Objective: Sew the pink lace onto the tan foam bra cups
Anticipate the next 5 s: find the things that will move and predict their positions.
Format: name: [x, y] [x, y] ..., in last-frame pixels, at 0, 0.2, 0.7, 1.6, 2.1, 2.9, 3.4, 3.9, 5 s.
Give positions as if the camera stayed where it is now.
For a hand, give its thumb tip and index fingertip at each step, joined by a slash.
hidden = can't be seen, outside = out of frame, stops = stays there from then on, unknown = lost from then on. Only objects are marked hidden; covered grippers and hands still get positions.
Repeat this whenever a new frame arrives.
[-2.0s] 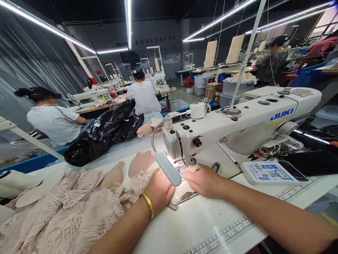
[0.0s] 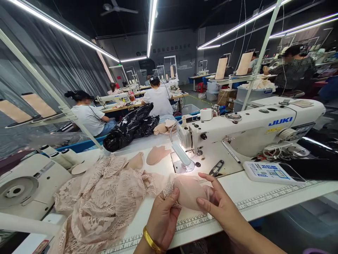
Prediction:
tan foam bra cup with pink lace: [188, 192] [190, 189] [191, 187] [191, 193] [192, 187] [189, 187] [192, 186] [191, 182] [187, 172]
left hand: [181, 186]/[179, 177] [182, 185]/[180, 179] [182, 176]/[182, 174] [183, 200]/[183, 201] [184, 191]/[183, 191] [180, 186]/[179, 187] unknown
right hand: [199, 194]/[198, 175] [201, 194]/[200, 174] [201, 193]/[201, 173] [195, 168]/[196, 176] [201, 168]/[197, 173] [202, 169]/[193, 172] [198, 175]/[195, 181] [200, 174]/[198, 180] [195, 174]/[188, 169]

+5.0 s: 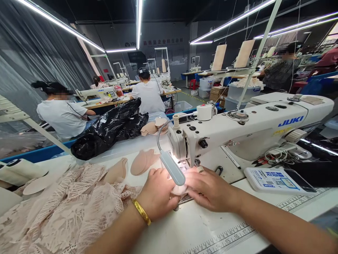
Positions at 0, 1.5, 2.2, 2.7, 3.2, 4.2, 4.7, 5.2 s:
tan foam bra cup with pink lace: [180, 188] [186, 183] [187, 181] [186, 181] [186, 184] [155, 168] stops
pink lace piece with mesh lining: hidden hidden hidden hidden hidden [128, 215] [192, 239] outside
black thread snips: [219, 170] [219, 170] [193, 169] [221, 173] stops
left hand: [176, 195]/[181, 188] [170, 191]/[180, 188] [173, 191]/[183, 186] [179, 194]/[186, 196] [178, 187]/[181, 192] [105, 221]/[108, 225] [161, 238]/[156, 236] outside/[164, 236]
right hand: [191, 190]/[182, 184] [200, 176]/[190, 178] [202, 171]/[193, 172] [199, 184]/[198, 191] [195, 183]/[195, 190] [188, 195]/[189, 200] [193, 205]/[189, 192] [176, 242]/[174, 247]

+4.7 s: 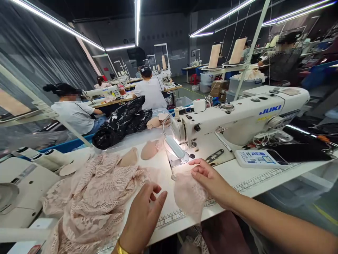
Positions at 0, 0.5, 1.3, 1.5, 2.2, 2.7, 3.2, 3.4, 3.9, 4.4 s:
tan foam bra cup: [151, 150] [151, 150] [151, 150] [150, 151] [171, 191] [165, 177] [177, 170] [180, 171] [182, 171] [182, 169]
pink lace piece with mesh lining: [189, 194] [187, 207] [162, 207] [170, 192] [181, 202] [170, 186] [152, 169] stops
left hand: [168, 193]/[164, 195] [176, 210]/[170, 194] [159, 179]/[153, 191] [152, 156]/[150, 155] [166, 183]/[160, 186] [155, 179]/[157, 180] [171, 173]/[175, 180] [174, 171]/[178, 175] [179, 168]/[180, 171] [180, 167]/[181, 172]
right hand: [190, 173]/[188, 167] [178, 197]/[177, 200] [178, 183]/[182, 180] [174, 176]/[175, 171] [180, 168]/[179, 171] [183, 175]/[179, 172] [185, 169]/[184, 174] [189, 166]/[183, 169] [191, 166]/[186, 170] [192, 166]/[190, 170]

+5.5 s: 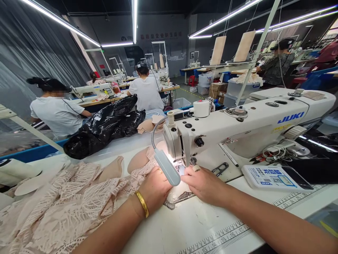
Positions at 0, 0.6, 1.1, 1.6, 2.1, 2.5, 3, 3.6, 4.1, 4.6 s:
tan foam bra cup: [153, 159] [152, 161] [161, 228] [162, 248] [167, 244] [190, 239] [190, 208] [195, 203] [192, 201] [186, 201]
pink lace piece with mesh lining: [142, 175] [137, 174] [138, 217] [144, 246] [144, 229] outside [201, 228] [203, 222] [199, 220] [187, 214]
left hand: [171, 181]/[178, 185] [163, 181]/[170, 187] [158, 251]/[170, 243] [140, 228]/[148, 215] [154, 225]/[161, 208] outside [179, 221]/[185, 227] [183, 215]/[191, 218] [177, 210]/[183, 216] unknown
right hand: [194, 182]/[192, 188] [184, 185]/[179, 187] [170, 230]/[168, 204] [177, 253]/[175, 211] [178, 253]/[178, 206] [187, 208]/[182, 209] [190, 184]/[188, 192] [193, 177]/[191, 185] [194, 178]/[190, 187] [194, 182]/[196, 192]

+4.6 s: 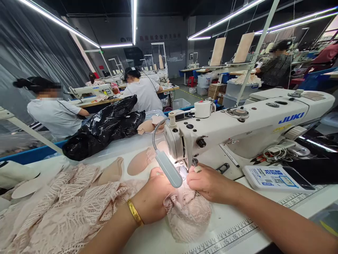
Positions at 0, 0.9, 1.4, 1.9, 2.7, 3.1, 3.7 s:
tan foam bra cup: [187, 202] [184, 195] [180, 190] [183, 187] [179, 188] stops
pink lace piece with mesh lining: [189, 215] [185, 203] [180, 195] [184, 191] stops
right hand: [196, 182]/[198, 193] [198, 174]/[189, 177] [191, 189]/[188, 189] [197, 174]/[199, 183] [189, 177]/[185, 180] [189, 176]/[186, 181] [192, 171]/[188, 175]

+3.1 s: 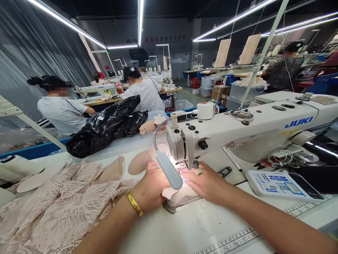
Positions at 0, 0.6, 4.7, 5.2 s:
left hand: [168, 190]/[174, 191] [168, 187]/[174, 191] [164, 191]/[177, 189] [173, 194]/[178, 197]
right hand: [190, 179]/[187, 183] [193, 173]/[188, 177] [204, 189]/[195, 192] [198, 194]/[188, 196]

